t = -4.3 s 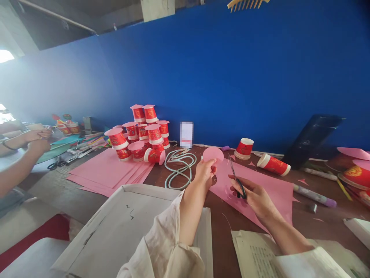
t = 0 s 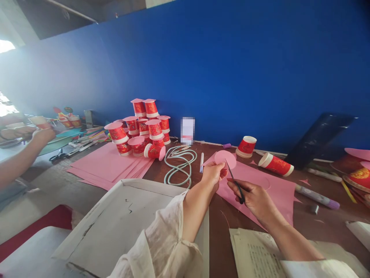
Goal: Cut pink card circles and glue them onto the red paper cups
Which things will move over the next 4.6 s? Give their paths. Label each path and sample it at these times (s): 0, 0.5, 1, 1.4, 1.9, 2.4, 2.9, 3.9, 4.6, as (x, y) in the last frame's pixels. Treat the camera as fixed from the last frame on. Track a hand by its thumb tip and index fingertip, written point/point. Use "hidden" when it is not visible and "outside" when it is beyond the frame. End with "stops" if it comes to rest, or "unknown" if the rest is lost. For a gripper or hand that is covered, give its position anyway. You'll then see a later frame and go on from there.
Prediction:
pink card circle: (225, 160) (223, 160) (233, 167) (234, 174) (235, 180) (234, 177) stops
black-handled scissors: (236, 186) (237, 191) (265, 185) (272, 192) (261, 189) stops
purple and white glue stick: (317, 197) (317, 197) (317, 197) (317, 197) (309, 191) (286, 183) (257, 172) (255, 168) (252, 169)
left hand: (226, 162)/(224, 162) (224, 162)/(221, 162) (229, 170)/(227, 173) (229, 176)/(226, 170) (229, 178)/(225, 172) (233, 166)/(234, 165) (254, 173)/(245, 167) stops
right hand: (228, 185)/(226, 181) (229, 190)/(228, 186) (254, 189)/(257, 186) (269, 186)/(270, 182) (304, 188)/(315, 190) unknown

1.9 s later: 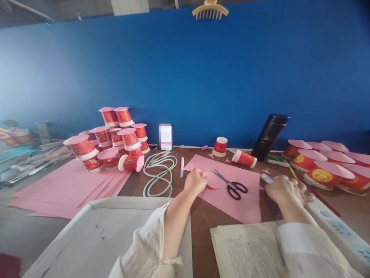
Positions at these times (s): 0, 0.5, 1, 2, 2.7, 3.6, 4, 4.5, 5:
purple and white glue stick: (268, 179) (250, 175) (226, 170) (224, 167) (222, 169) (225, 168) (226, 169) (234, 170) (233, 168)
left hand: (207, 179)/(203, 173) (208, 167)/(209, 166) (224, 172)/(218, 166) (221, 170)/(215, 166) (222, 172)/(216, 166) (222, 168)/(216, 168) (224, 169)/(219, 170) (207, 172)/(210, 169) (203, 181)/(207, 179)

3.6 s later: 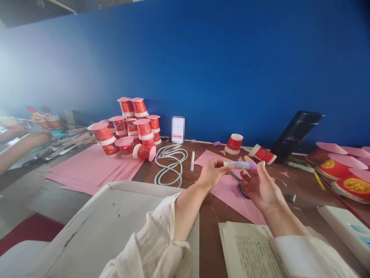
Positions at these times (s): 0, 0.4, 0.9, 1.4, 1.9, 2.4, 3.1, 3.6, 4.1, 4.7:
purple and white glue stick: (240, 164) (242, 166) (251, 167) (251, 165) (249, 165) (244, 169) (234, 173) (229, 173) (242, 171) (233, 179)
left hand: (237, 165)/(230, 165) (240, 166)/(233, 167) (219, 167)/(222, 165) (214, 177)/(218, 175) (231, 179)/(221, 183) (221, 175)/(219, 178) (219, 173)/(217, 177) stops
right hand: (256, 162)/(249, 162) (256, 163)/(251, 165) (251, 164)/(245, 165) (250, 164)/(244, 162) (248, 163)/(242, 161) (238, 170)/(235, 172) (228, 176)/(232, 179) (225, 177)/(228, 180) (235, 174)/(239, 177) (227, 181)/(233, 183)

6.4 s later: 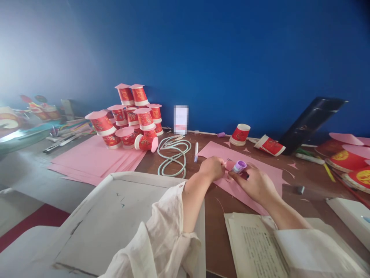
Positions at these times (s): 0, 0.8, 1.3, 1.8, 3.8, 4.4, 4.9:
purple and white glue stick: (238, 168) (247, 164) (245, 164) (237, 169) (274, 161) (301, 168) (306, 170)
right hand: (230, 170)/(238, 172) (237, 167)/(244, 171) (234, 167)/(241, 170) (232, 172)/(238, 174) (269, 156)/(270, 164) (297, 170)/(297, 167) (304, 171)/(302, 167)

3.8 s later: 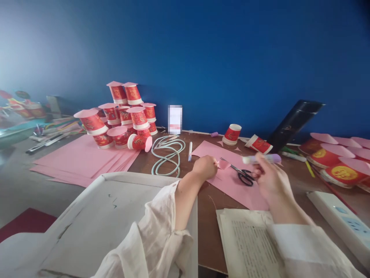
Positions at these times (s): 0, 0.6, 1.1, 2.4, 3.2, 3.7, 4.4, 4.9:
purple and white glue stick: (262, 159) (286, 166) (290, 167) (245, 164) (242, 164) (242, 163) (274, 165) (272, 164)
left hand: (216, 165)/(215, 171) (216, 165)/(216, 170) (219, 165)/(215, 171) (231, 165)/(239, 153) (230, 163)/(232, 164) (229, 162)/(230, 164) (211, 175)/(225, 177) (208, 174)/(220, 177)
right hand: (257, 155)/(258, 162) (282, 167)/(282, 165) (288, 168)/(286, 165) (246, 160)/(245, 164) (241, 159)/(244, 164) (240, 159)/(243, 163) (273, 163)/(269, 163) (272, 162)/(268, 163)

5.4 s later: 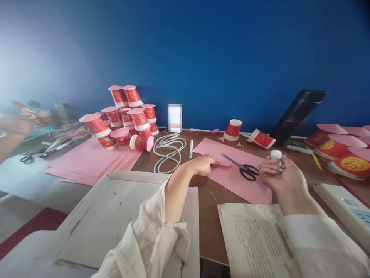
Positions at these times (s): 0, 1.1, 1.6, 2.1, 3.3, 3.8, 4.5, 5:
pink card circle: (224, 163) (224, 163) (224, 163) (225, 163) (221, 157) (230, 143) stops
purple and white glue stick: (277, 158) (277, 157) (282, 158) (284, 158) (262, 165) stops
left hand: (208, 170)/(220, 170) (207, 175)/(217, 169) (209, 174)/(220, 168) (209, 168)/(221, 166) (209, 161)/(221, 157) (219, 144)/(219, 145) (224, 150)/(224, 154) (225, 151)/(225, 155)
right hand: (277, 156)/(273, 156) (279, 156)/(273, 155) (280, 158)/(277, 157) (278, 164)/(283, 161) (225, 159)/(228, 161) (232, 151)/(234, 158) stops

